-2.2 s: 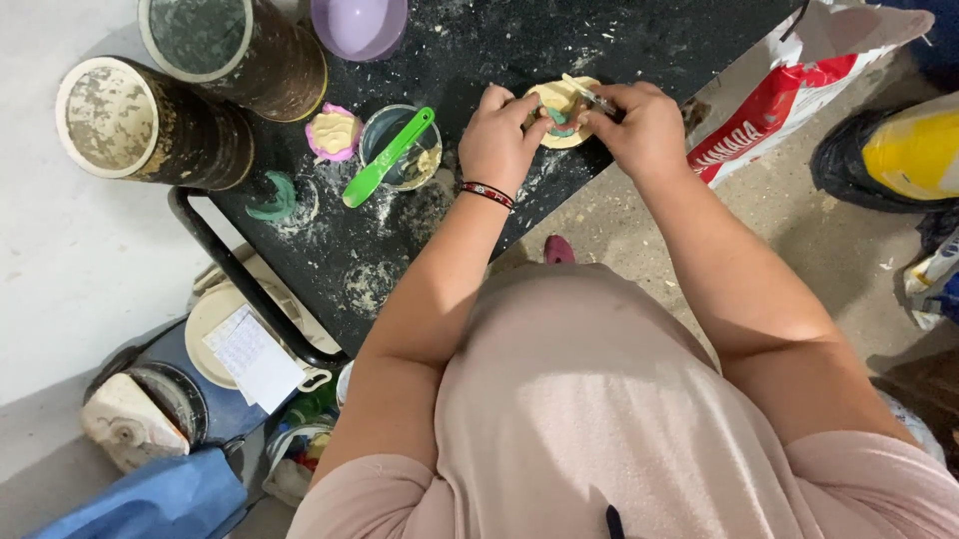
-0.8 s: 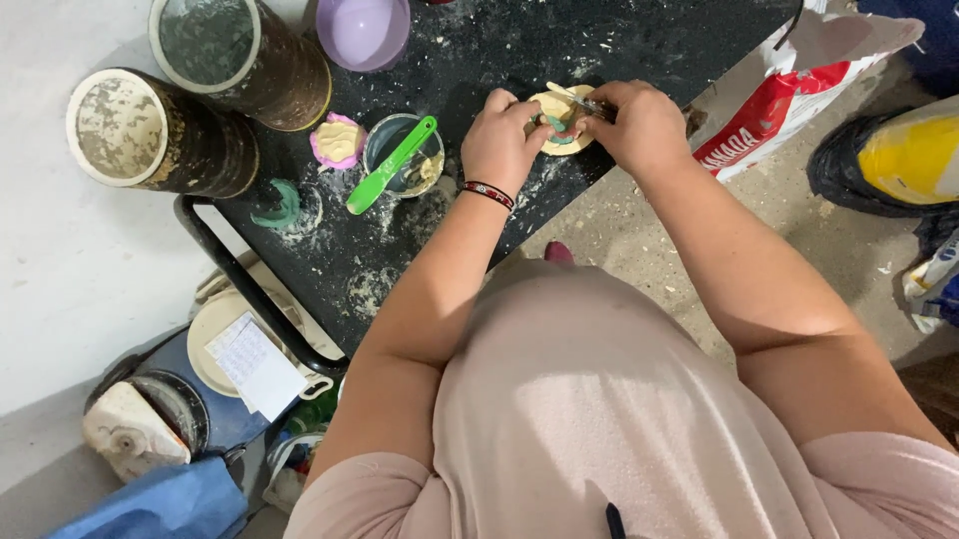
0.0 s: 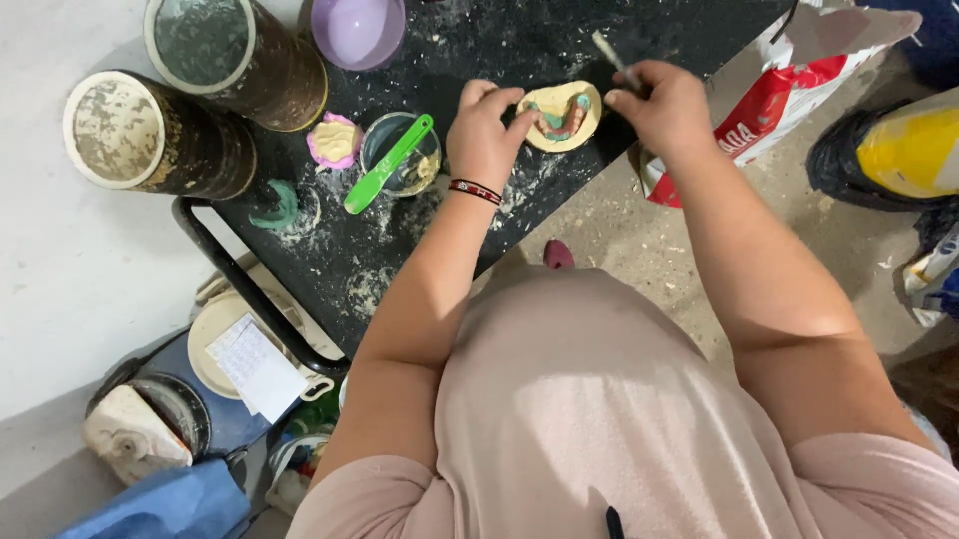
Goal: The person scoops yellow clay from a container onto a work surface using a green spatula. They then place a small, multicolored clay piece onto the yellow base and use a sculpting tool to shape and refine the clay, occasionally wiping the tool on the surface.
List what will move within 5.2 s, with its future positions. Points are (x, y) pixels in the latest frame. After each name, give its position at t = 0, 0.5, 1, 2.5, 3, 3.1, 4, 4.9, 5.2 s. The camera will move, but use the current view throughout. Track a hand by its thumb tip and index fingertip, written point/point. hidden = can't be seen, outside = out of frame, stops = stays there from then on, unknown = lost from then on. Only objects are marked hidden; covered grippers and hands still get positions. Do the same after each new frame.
thin metal sculpting tool: (617, 61) (619, 110) (611, 119) (481, 145) (615, 123) (613, 126) (599, 147) (587, 153) (593, 146)
left hand: (533, 109)/(519, 93) (525, 127)/(537, 110) (515, 132)/(537, 113) (450, 167)/(381, 90) (520, 221)/(476, 158) (524, 225)/(489, 164) (524, 240)/(503, 182) (516, 246)/(503, 199) (513, 240)/(501, 201)
right hand: (611, 94)/(615, 83) (644, 122)/(636, 107) (634, 126)/(622, 114) (525, 153)/(489, 139) (638, 139)/(629, 121) (633, 137)/(624, 124) (620, 158)/(609, 145) (612, 161)/(604, 148) (615, 152)/(609, 138)

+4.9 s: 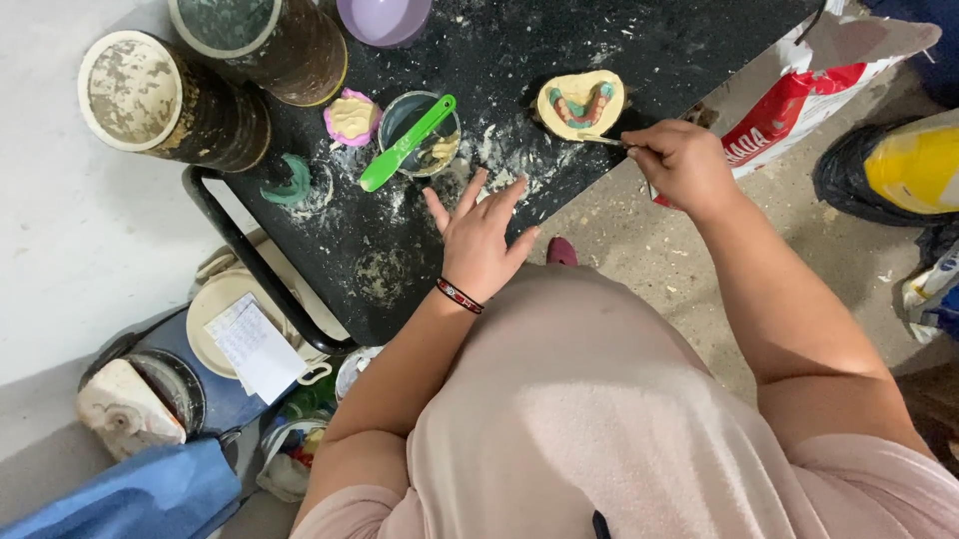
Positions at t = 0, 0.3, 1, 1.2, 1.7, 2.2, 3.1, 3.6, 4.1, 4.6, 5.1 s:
thin metal sculpting tool: (608, 141) (614, 134) (636, 118) (639, 108) (639, 107) (641, 132) (625, 113) (615, 101) (615, 142) (634, 134) (650, 119)
left hand: (534, 229)/(524, 180) (531, 224)/(521, 183) (531, 221)/(524, 182) (531, 220)/(525, 187) (560, 150)/(561, 53) (585, 149)/(576, 56) (464, 157)/(408, 65) (488, 167)/(433, 87) (542, 230)/(526, 166) (544, 232)/(528, 172) (541, 231)/(528, 177)
right hand: (633, 150)/(625, 137) (637, 141)/(631, 127) (655, 125)/(650, 113) (663, 115)/(652, 104) (659, 123)/(652, 107) (659, 142)/(652, 130) (498, 150)/(484, 139) (629, 116)/(635, 100) (638, 150)/(633, 138) (654, 137)/(650, 128) (674, 120)/(666, 111)

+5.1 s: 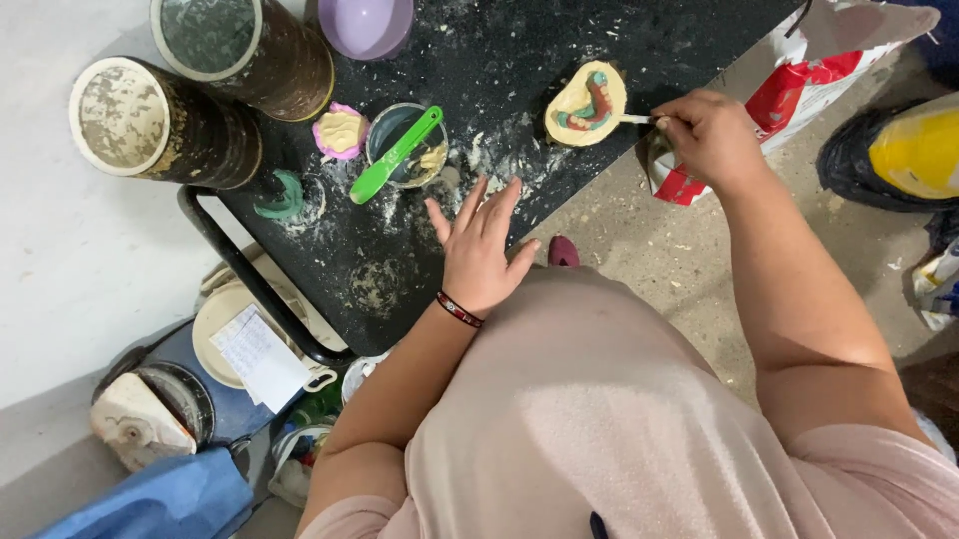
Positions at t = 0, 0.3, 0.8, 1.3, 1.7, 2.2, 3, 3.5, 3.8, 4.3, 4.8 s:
yellow plaster base with pink and green denture: (586, 105) (586, 105) (589, 104) (607, 101) stops
thin metal sculpting tool: (641, 120) (648, 103) (635, 132) (636, 148) (606, 160) (607, 156) (607, 149) (626, 144) (632, 137) (640, 135) (641, 135)
left hand: (533, 238)/(517, 186) (531, 239)/(517, 186) (565, 157)/(572, 70) (602, 149)/(595, 76) (566, 192)/(550, 111) (447, 178)/(395, 90) (525, 231)/(501, 172) (532, 233)/(513, 177) (534, 234)/(515, 178) (534, 237)/(513, 178) (528, 235)/(507, 179)
right hand: (666, 120)/(657, 111) (673, 106)/(666, 98) (657, 148)/(654, 131) (651, 164)/(650, 150) (616, 177)/(616, 169) (487, 169)/(473, 167) (631, 156)/(624, 143) (645, 150)/(640, 138) (655, 141)/(647, 130) (661, 141)/(655, 131) (666, 142)/(659, 132)

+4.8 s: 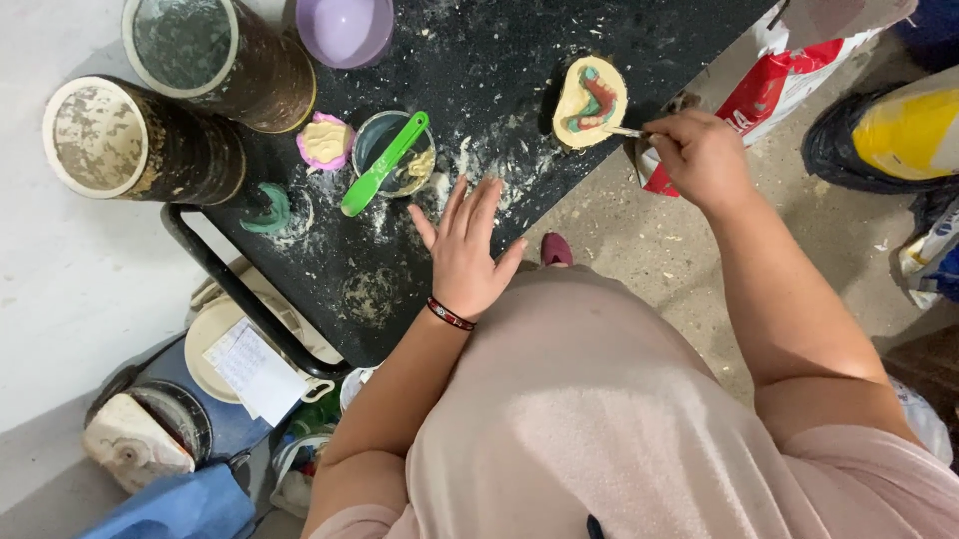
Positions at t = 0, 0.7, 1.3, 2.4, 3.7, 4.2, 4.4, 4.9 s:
yellow plaster base with pink and green denture: (590, 102) (590, 102) (590, 102) (590, 102) (555, 113) (565, 114) stops
thin metal sculpting tool: (629, 132) (642, 83) (616, 152) (454, 164) (608, 77) (623, 112) (610, 128) (592, 119)
left hand: (522, 238)/(498, 183) (521, 237)/(498, 187) (516, 246)/(495, 191) (441, 168)/(379, 91) (544, 169)/(501, 87) (559, 163)/(518, 84) (568, 160)/(521, 87) (538, 199)/(494, 126)
right hand: (655, 138)/(648, 128) (668, 95)/(660, 77) (632, 169)/(628, 156) (507, 179)/(475, 166) (632, 89)/(622, 73) (644, 123)/(636, 108) (631, 143)/(623, 128) (609, 130)/(597, 120)

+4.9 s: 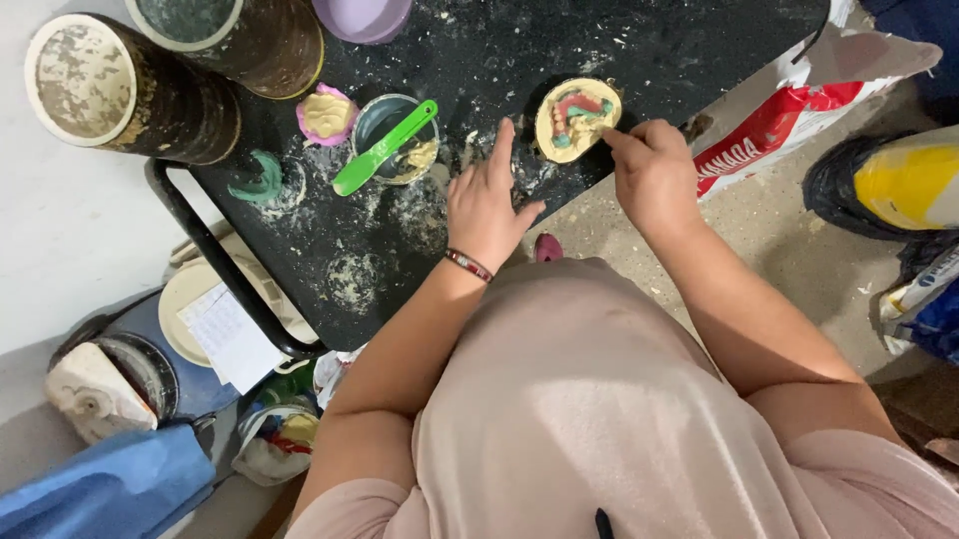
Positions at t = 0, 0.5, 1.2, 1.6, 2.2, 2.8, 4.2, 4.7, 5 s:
thin metal sculpting tool: (602, 130) (605, 158) (612, 146) (617, 130) (613, 133) (616, 134) hidden (591, 132) (608, 142)
left hand: (537, 205)/(502, 124) (536, 247)/(516, 173) (535, 246)/(518, 182) (538, 246)/(524, 186) (539, 249)/(524, 195) (534, 248)/(520, 193) (430, 173)/(377, 91) (445, 206)/(381, 140) (492, 245)/(460, 180)
right hand: (618, 144)/(607, 133) (629, 173)/(616, 160) (638, 153)/(629, 145) (635, 137)/(628, 132) (638, 141)/(630, 132) (632, 139)/(625, 128) (456, 151)/(460, 149) (608, 138)/(603, 125) (623, 161)/(618, 144)

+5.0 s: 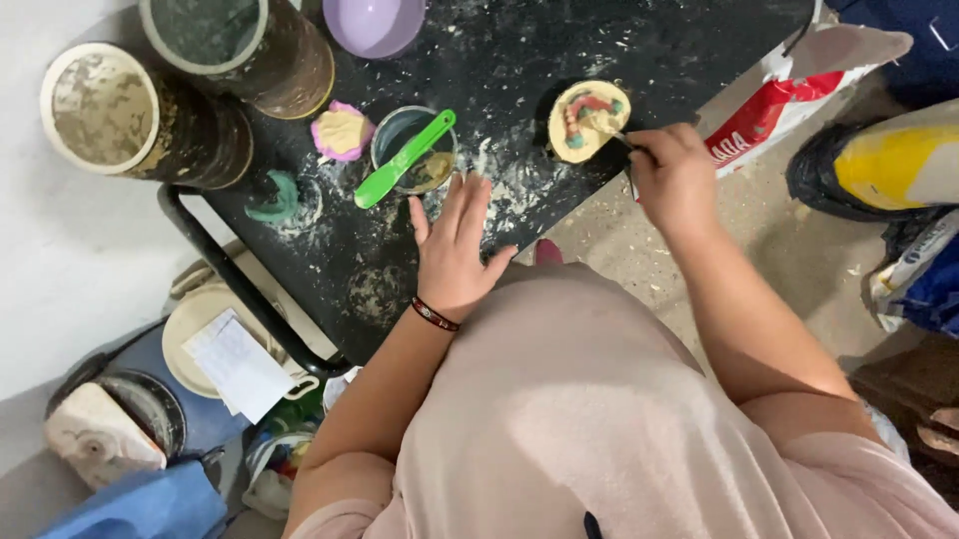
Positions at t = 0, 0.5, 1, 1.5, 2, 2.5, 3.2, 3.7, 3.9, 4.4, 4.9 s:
left hand: (516, 245)/(486, 181) (526, 248)/(505, 190) (529, 252)/(511, 197) stops
right hand: (636, 155)/(631, 139) (644, 152)/(633, 139) (636, 146)/(627, 136) (643, 135)/(634, 125) (640, 137)/(638, 125) (633, 134)/(629, 122) (633, 134)/(633, 124) (631, 130)/(630, 121) (629, 132)/(630, 123) (628, 138)/(628, 126) (635, 139)/(632, 131)

